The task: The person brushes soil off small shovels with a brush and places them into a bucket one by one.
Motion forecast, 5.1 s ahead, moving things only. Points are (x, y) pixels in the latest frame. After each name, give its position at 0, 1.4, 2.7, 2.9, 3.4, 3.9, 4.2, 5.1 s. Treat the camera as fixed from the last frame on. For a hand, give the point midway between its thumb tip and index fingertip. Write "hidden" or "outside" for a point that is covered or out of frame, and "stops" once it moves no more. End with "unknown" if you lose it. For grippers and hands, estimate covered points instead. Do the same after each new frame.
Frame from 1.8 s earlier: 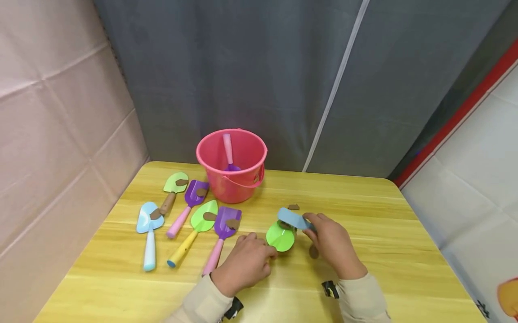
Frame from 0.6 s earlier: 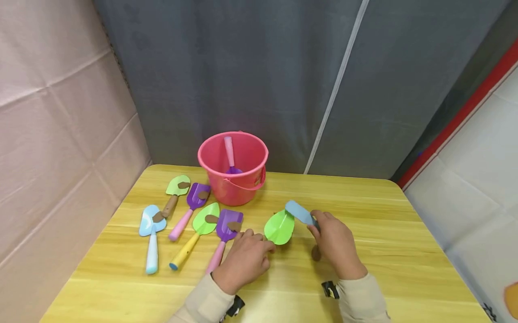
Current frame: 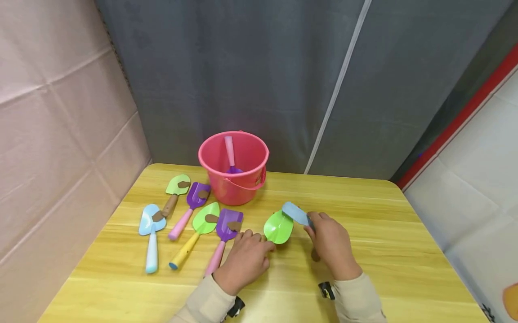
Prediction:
light blue scrub brush: (301, 216) (298, 220) (289, 232) (297, 221) (303, 216) (306, 213) (308, 214) (297, 217)
right hand: (304, 226) (303, 230) (298, 234) (302, 232) (306, 229) (311, 226) (314, 225) (304, 227)

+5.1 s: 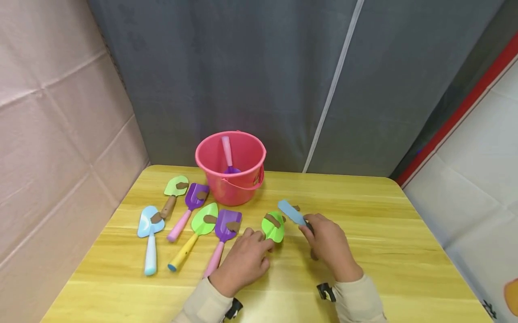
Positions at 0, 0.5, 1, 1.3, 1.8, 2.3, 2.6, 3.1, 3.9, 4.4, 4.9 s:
light blue scrub brush: (295, 216) (293, 218) (290, 220) (285, 223) (284, 222) (283, 226) (288, 222) (293, 219) (284, 224) stops
right hand: (302, 227) (299, 229) (296, 233) (294, 231) (295, 229) (294, 232) (297, 230) (303, 230) (293, 232) stops

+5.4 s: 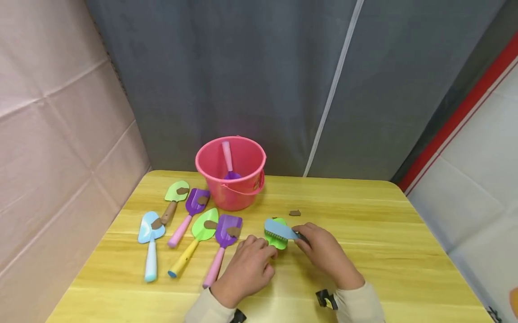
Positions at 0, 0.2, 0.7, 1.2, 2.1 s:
light blue scrub brush: (285, 231) (293, 227) (296, 224) (298, 223) (307, 221)
left hand: (271, 264) (272, 265) (270, 264) (270, 259) (217, 166)
right hand: (296, 237) (300, 237) (301, 235) (305, 234) (314, 232)

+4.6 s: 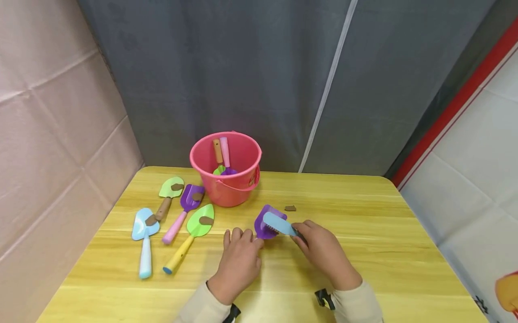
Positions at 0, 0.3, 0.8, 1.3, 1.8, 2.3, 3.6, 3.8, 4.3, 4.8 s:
light blue scrub brush: (284, 227) (283, 231) (282, 235) (281, 236) (280, 235) (282, 233) (297, 210) (291, 212) (295, 213) (296, 213)
purple shovel with pink handle: (264, 230) (266, 233) (270, 222) (271, 222) (271, 222) (265, 235) (266, 222) (265, 223) (265, 227) (267, 230)
right hand: (292, 235) (292, 237) (293, 239) (293, 240) (292, 240) (293, 238) (303, 223) (299, 224) (302, 226) (303, 226)

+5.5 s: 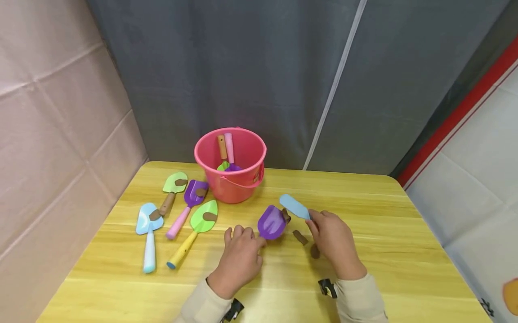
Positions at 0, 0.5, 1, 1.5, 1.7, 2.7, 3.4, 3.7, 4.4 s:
light blue scrub brush: (299, 210) (307, 205) (307, 207) (308, 209) (308, 207) (286, 216) (281, 221) (291, 212) (281, 221)
right hand: (307, 221) (312, 219) (311, 221) (312, 224) (315, 221) (297, 225) (292, 228) (298, 224) (294, 226)

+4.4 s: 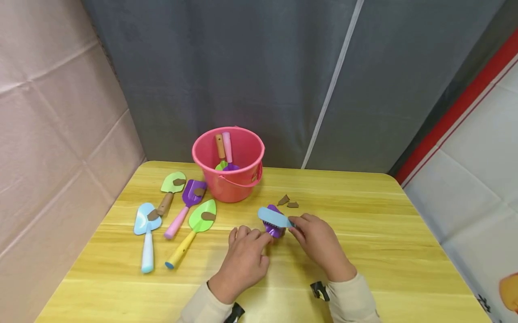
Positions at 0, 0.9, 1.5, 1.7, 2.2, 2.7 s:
light blue scrub brush: (279, 220) (282, 220) (298, 211) (280, 221) (292, 216) (300, 210)
right hand: (293, 225) (295, 228) (302, 226) (296, 227) (298, 229) (304, 225)

